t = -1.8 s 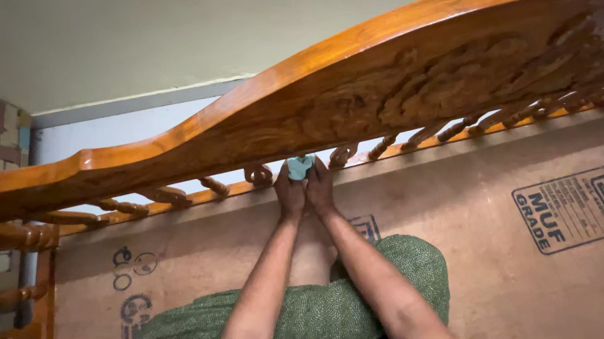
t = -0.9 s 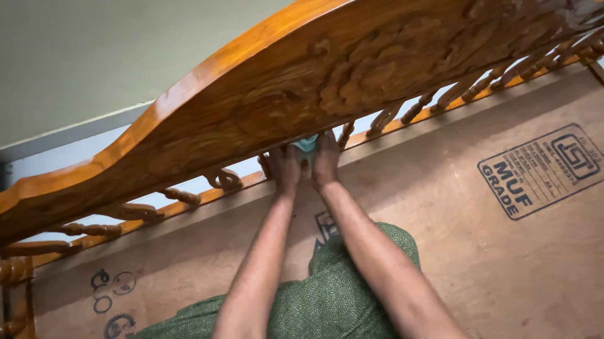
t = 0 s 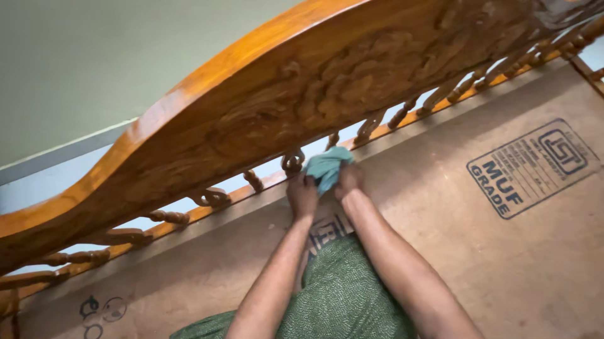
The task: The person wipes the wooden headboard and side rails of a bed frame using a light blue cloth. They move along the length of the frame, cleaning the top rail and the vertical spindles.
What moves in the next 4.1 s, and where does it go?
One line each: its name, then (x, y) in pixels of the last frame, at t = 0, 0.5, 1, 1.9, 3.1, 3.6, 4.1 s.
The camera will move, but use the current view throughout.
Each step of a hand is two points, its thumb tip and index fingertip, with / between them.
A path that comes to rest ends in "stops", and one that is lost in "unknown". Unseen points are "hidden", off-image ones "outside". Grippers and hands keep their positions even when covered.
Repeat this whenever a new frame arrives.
light blue cloth: (327, 166) (339, 150) (337, 166) (355, 142) (307, 179) (301, 41) (227, 144)
left hand: (306, 174)/(307, 168) (330, 154)/(333, 139) (333, 172)/(333, 165) (355, 157)/(356, 151) (281, 126)/(287, 124) outside (157, 118)/(130, 76)
right hand: (342, 157)/(338, 153) (346, 150)/(338, 143) (359, 162)/(355, 155) (364, 135)/(370, 131) (371, 148)/(341, 114) outside (190, 149)/(215, 104)

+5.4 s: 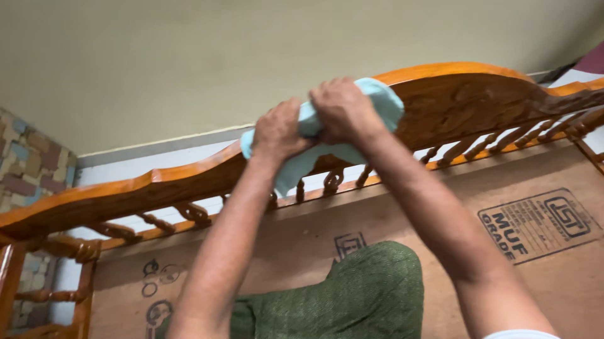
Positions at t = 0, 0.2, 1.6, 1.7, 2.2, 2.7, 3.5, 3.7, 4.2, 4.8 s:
light blue cloth: (313, 124) (274, 146) (382, 135) (396, 123) (401, 80) (329, 114) (473, 95) (458, 103) (319, 140) (306, 137)
left hand: (315, 139)/(296, 111) (249, 164)/(224, 145) (368, 147)/(372, 112) (379, 144)/(381, 107) (386, 106)/(387, 51) (314, 126)/(280, 107) (485, 72)/(484, 67) (470, 77)/(473, 68) (312, 150)/(288, 127) (301, 149)/(285, 120)
right hand: (322, 133)/(322, 104) (257, 153)/(258, 135) (374, 147)/(389, 114) (384, 144)/(405, 109) (395, 99)/(410, 54) (335, 121)/(338, 82) (488, 93)/(497, 72) (473, 99)/(481, 77) (304, 146)/(307, 123) (294, 141)/(308, 109)

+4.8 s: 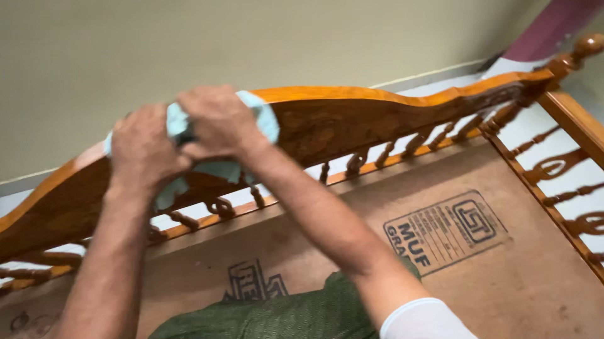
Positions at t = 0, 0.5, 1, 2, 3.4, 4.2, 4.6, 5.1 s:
light blue cloth: (193, 137) (373, 100) (387, 100) (168, 170) (393, 108) (326, 133) (217, 164) (228, 166)
left hand: (194, 150)/(168, 121) (374, 94)/(371, 79) (396, 82)/(393, 75) (167, 186)/(136, 169) (404, 100)/(413, 71) (280, 174)/(300, 152) (197, 224)/(165, 198) (243, 213)/(183, 141)
right hand: (175, 141)/(186, 107) (388, 90)/(399, 79) (402, 100)/(410, 78) (160, 203)/(163, 163) (407, 100)/(434, 77) (308, 178)/(317, 135) (193, 229)/(177, 191) (222, 192)/(208, 129)

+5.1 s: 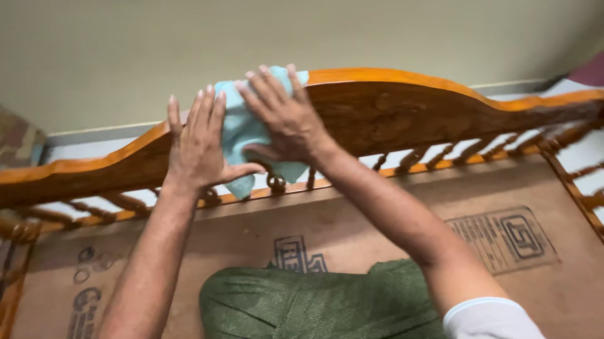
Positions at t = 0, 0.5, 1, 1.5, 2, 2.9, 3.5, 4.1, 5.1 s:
light blue cloth: (255, 124) (415, 90) (432, 91) (254, 114) (274, 103) (440, 94) (284, 106) (229, 135) (386, 99)
left hand: (263, 173)/(217, 94) (421, 99)/(408, 59) (414, 92)/(419, 62) (210, 131)/(173, 86) (271, 120)/(264, 76) (442, 88)/(447, 62) (277, 117)/(250, 100) (214, 157)/(195, 122) (391, 110)/(380, 76)
right hand: (246, 150)/(241, 84) (451, 72)/(462, 66) (426, 102)/(435, 53) (216, 137)/(225, 95) (274, 114)/(278, 70) (451, 112)/(469, 75) (286, 130)/(292, 83) (220, 138)/(213, 121) (399, 94)/(428, 82)

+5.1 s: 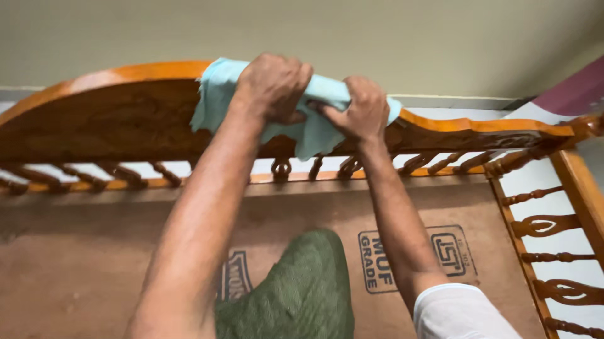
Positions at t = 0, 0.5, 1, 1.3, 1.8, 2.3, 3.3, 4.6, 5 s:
light blue cloth: (297, 104) (282, 100) (269, 96) (302, 102) (393, 134) (399, 132) (230, 126) (362, 139) (229, 104)

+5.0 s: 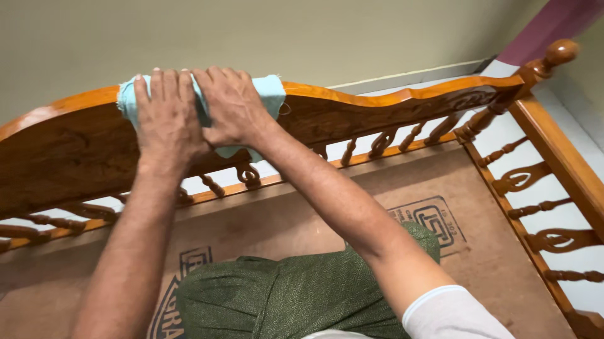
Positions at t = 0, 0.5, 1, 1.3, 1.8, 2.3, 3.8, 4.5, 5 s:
light blue cloth: (201, 108) (297, 118) (385, 115) (384, 109) (200, 117) (174, 127) (342, 122) (123, 149) (210, 145)
left hand: (207, 131)/(184, 70) (310, 134)/(295, 82) (380, 138)/(375, 97) (368, 129)/(370, 91) (200, 138)/(189, 87) (188, 139)/(163, 105) (339, 109)/(337, 101) (121, 145)/(95, 125) (209, 144)/(199, 118)
right hand: (198, 123)/(197, 71) (312, 125)/(315, 86) (380, 118)/(389, 106) (369, 111)/(380, 90) (195, 131)/(201, 80) (185, 134)/(190, 103) (343, 133)/(344, 102) (151, 176)/(120, 112) (219, 161)/(214, 110)

